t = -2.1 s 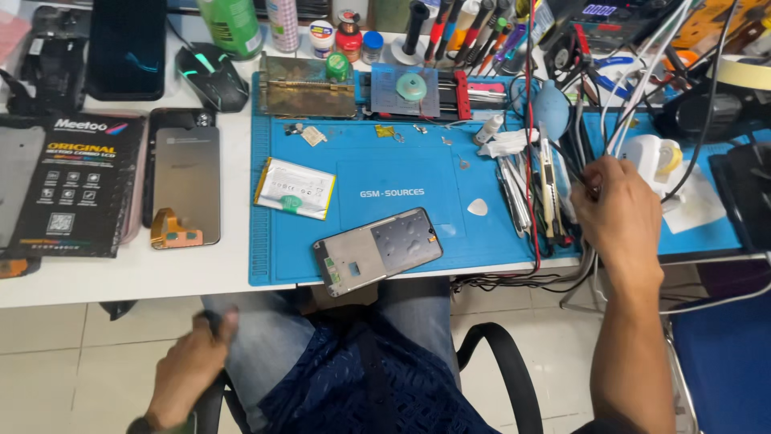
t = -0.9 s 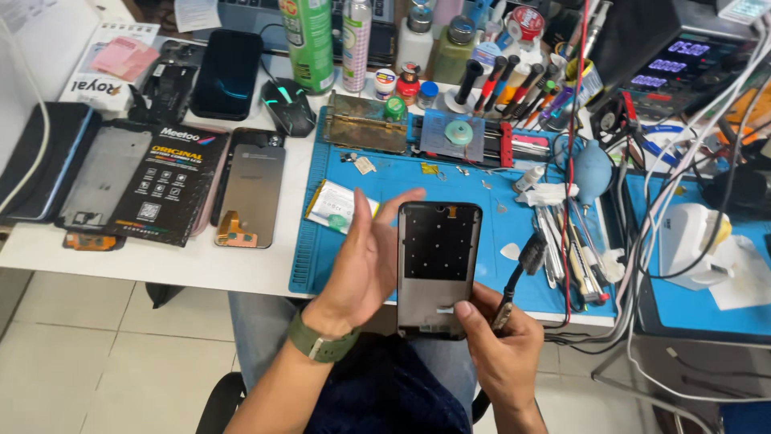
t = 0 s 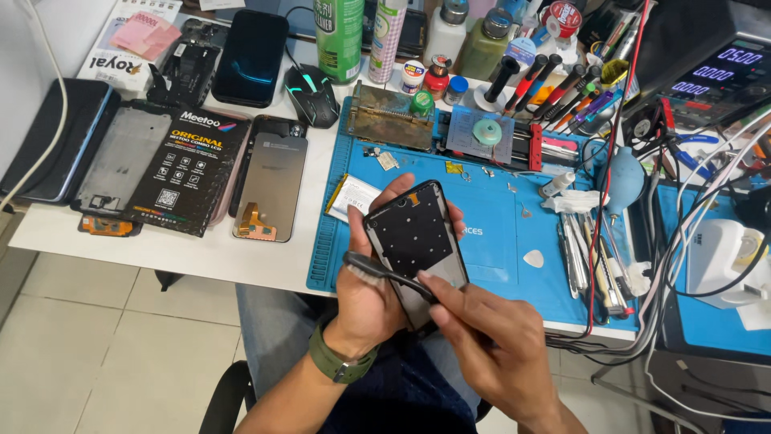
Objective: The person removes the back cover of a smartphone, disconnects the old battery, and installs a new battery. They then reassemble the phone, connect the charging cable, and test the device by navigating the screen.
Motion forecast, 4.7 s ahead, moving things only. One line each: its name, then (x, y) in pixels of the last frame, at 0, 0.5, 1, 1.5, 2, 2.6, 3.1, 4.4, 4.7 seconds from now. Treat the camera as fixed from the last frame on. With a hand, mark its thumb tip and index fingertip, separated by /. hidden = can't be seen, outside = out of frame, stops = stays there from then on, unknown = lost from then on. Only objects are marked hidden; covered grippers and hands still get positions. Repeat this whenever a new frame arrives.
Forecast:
smartphone chassis without screen: (417, 256) (337, 207) (298, 192) (359, 202) (377, 240) (323, 232) (383, 252) (371, 251) (316, 236)
black toothbrush: (412, 286) (448, 305) (499, 292) (477, 304) (487, 261) (424, 268) (436, 244) (413, 226) (452, 280)
left hand: (354, 219)/(414, 188) (230, 182)/(314, 135) (168, 178)/(272, 122) (257, 170)/(360, 144) (288, 215)/(349, 180) (216, 212)/(321, 172) (297, 227)/(348, 196) (285, 236)/(335, 206) (206, 226)/(301, 176)
right hand: (439, 318)/(426, 284) (470, 335)/(468, 297) (508, 324)/(515, 297) (472, 331)/(486, 302) (499, 283)/(500, 269) (440, 295)/(432, 268) (450, 278)/(453, 248) (439, 255)/(427, 234) (466, 312)/(463, 278)

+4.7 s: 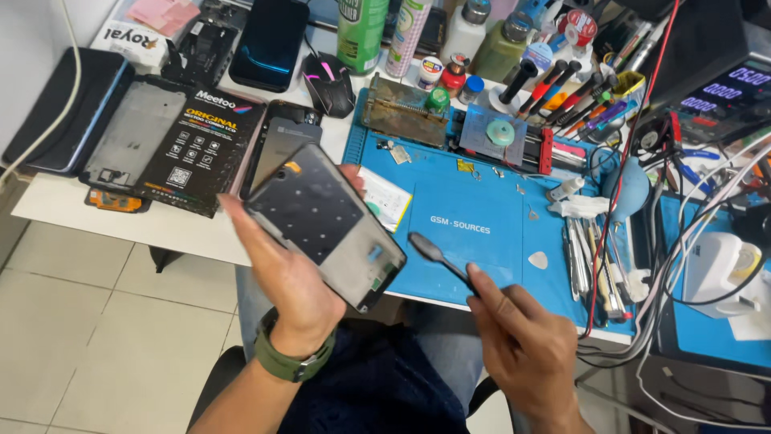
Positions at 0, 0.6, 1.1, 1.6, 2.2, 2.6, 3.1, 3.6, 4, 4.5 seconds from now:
smartphone chassis without screen: (325, 227) (388, 220) (368, 202) (363, 199) (376, 201) (349, 194) (347, 200) (373, 216) (402, 237) (408, 245)
black toothbrush: (464, 277) (468, 255) (435, 307) (420, 348) (391, 338) (472, 303) (420, 296) (444, 287) (422, 243) (388, 263)
left hand: (228, 208)/(324, 164) (352, 132)/(436, 178) (304, 136)/(398, 143) (280, 159)/(360, 138) (314, 162)/(360, 138) (256, 168)/(342, 135) (260, 183)/(323, 142) (297, 195)/(356, 160) (331, 213)/(396, 187) (338, 220)/(401, 195)
right hand: (475, 309)/(476, 275) (490, 284)/(478, 252) (445, 343)/(440, 316) (428, 372)/(427, 346) (402, 357)/(395, 335) (476, 321)/(480, 293) (439, 326)/(425, 294) (455, 320)/(449, 278) (426, 275)/(430, 235) (406, 292)/(396, 255)

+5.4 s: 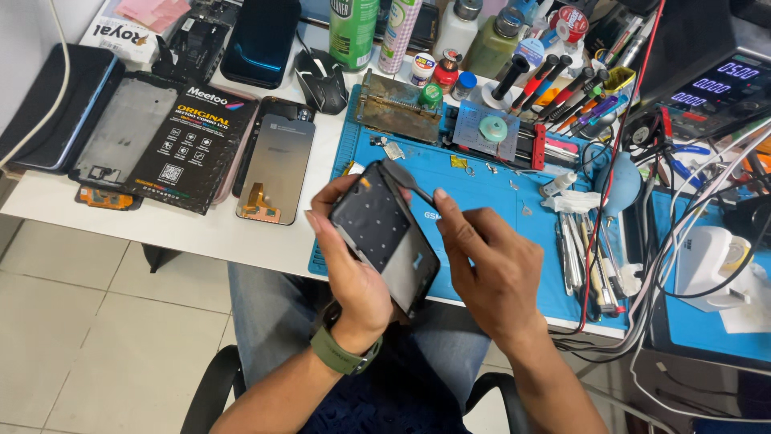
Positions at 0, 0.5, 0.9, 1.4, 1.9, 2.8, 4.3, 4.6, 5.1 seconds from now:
smartphone chassis without screen: (384, 239) (356, 223) (369, 225) (389, 237) (418, 259) (406, 268) (385, 211) (392, 213) (440, 247)
black toothbrush: (434, 204) (433, 230) (448, 228) (462, 233) (420, 246) (467, 259) (502, 331) (576, 299) (615, 242)
left hand: (313, 227)/(357, 193) (271, 204)/(319, 172) (288, 183)/(349, 159) (316, 193)/(382, 169) (357, 218)/(421, 194) (339, 234)/(405, 196) (296, 171)/(366, 140) (309, 159)/(405, 145) (402, 167)/(470, 191)
right hand: (450, 227)/(440, 204) (451, 254)/(440, 228) (462, 255)/(454, 222) (473, 254)/(471, 229) (432, 271)/(426, 242) (478, 277)/(477, 255) (496, 338)/(508, 320) (562, 294)/(579, 272) (447, 337)/(464, 260)

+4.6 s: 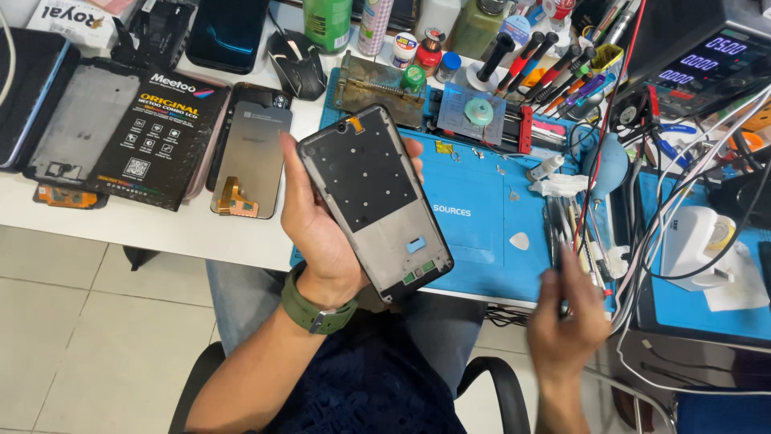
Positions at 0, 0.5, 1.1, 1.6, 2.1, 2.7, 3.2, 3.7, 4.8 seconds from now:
smartphone chassis without screen: (375, 204) (428, 237) (421, 236) (411, 231) (384, 221) (378, 217) (382, 228) (412, 252) (397, 248)
black toothbrush: (566, 283) (611, 231) stops
left hand: (283, 149)/(386, 131) (385, 154)/(457, 177) (382, 151)/(457, 182) (357, 157)/(438, 178) (300, 163)/(395, 154) (283, 182)/(377, 151) (287, 184)/(377, 154) (330, 208)/(391, 184) (315, 216)/(380, 186)
right hand: (553, 279)/(569, 257) (437, 329)/(452, 250) (375, 392)/(379, 310) (387, 353)/(407, 295) (414, 425)/(386, 393) (414, 399)/(428, 339) (455, 352)/(447, 330) (455, 345)/(464, 278) (458, 266)/(461, 273)

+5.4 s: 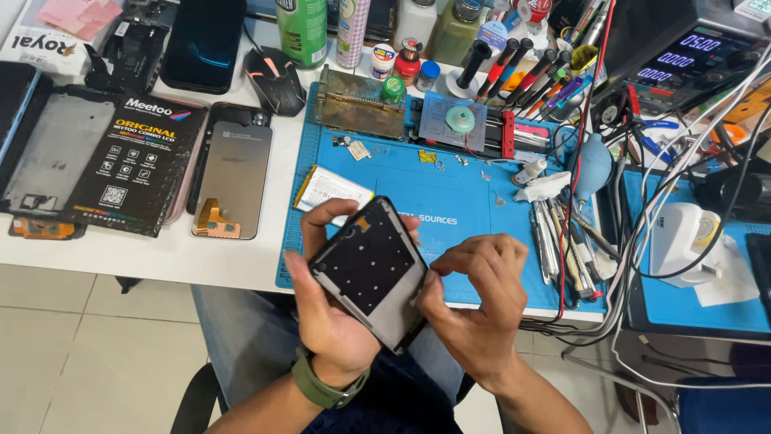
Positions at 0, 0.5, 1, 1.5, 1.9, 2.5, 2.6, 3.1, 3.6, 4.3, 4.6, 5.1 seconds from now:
smartphone chassis without screen: (373, 274) (368, 279) (364, 282) (335, 268) (358, 277) (352, 281) (350, 281) (350, 285) (348, 281) (385, 287) (372, 301) (378, 304)
left hand: (290, 266)/(354, 221) (288, 286)/(345, 229) (281, 294)/(342, 234) (228, 228)/(332, 190) (264, 234)/(356, 206) (250, 265)/(320, 222) (248, 267)/(318, 222) (250, 267)/(317, 225) (252, 252)/(321, 214) (312, 258)/(378, 236) (295, 262)/(366, 234) (302, 277)/(358, 238)
right hand: (437, 276)/(438, 282) (437, 284)/(436, 291) (436, 288)/(438, 296) (476, 351)/(470, 326) (426, 403)/(431, 321) (431, 340)/(462, 309) (432, 340)/(462, 307) (422, 347)/(462, 312) (439, 409)/(439, 352) outside/(326, 369) (435, 406)/(414, 345) (396, 327)/(400, 250)

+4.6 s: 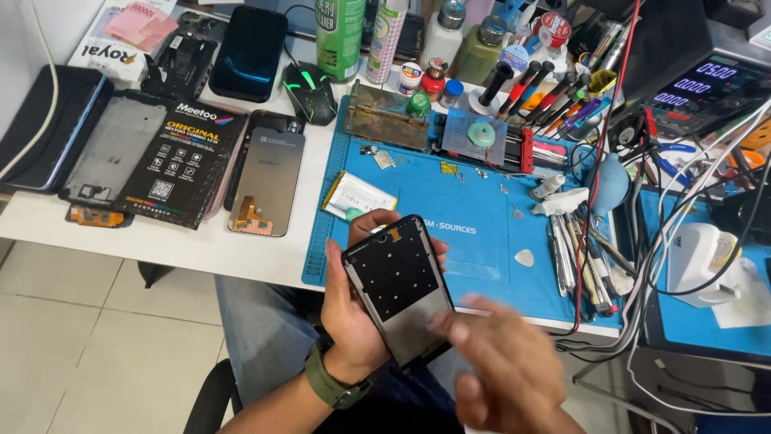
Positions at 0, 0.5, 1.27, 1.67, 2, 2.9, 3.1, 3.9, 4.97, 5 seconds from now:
smartphone chassis without screen: (401, 293) (408, 296) (390, 294) (382, 282) (394, 275) (411, 248) (358, 222) (371, 232) (387, 247) (389, 248)
left hand: (333, 253)/(397, 231) (340, 266)/(390, 235) (321, 237)/(385, 224) (322, 225)/(404, 224) (373, 188)/(439, 225) (368, 172)/(439, 199) (287, 166)/(368, 156) (294, 188)/(362, 167) (325, 258)/(417, 208) (327, 261)/(418, 210)
right hand: (461, 390)/(442, 334) (426, 314)/(431, 245) (460, 321)/(447, 284) outside/(361, 384) outside/(357, 415) (346, 373)/(360, 284) (399, 431)/(389, 379) (407, 412)/(404, 388) (393, 308)/(401, 278) (391, 305)/(399, 280)

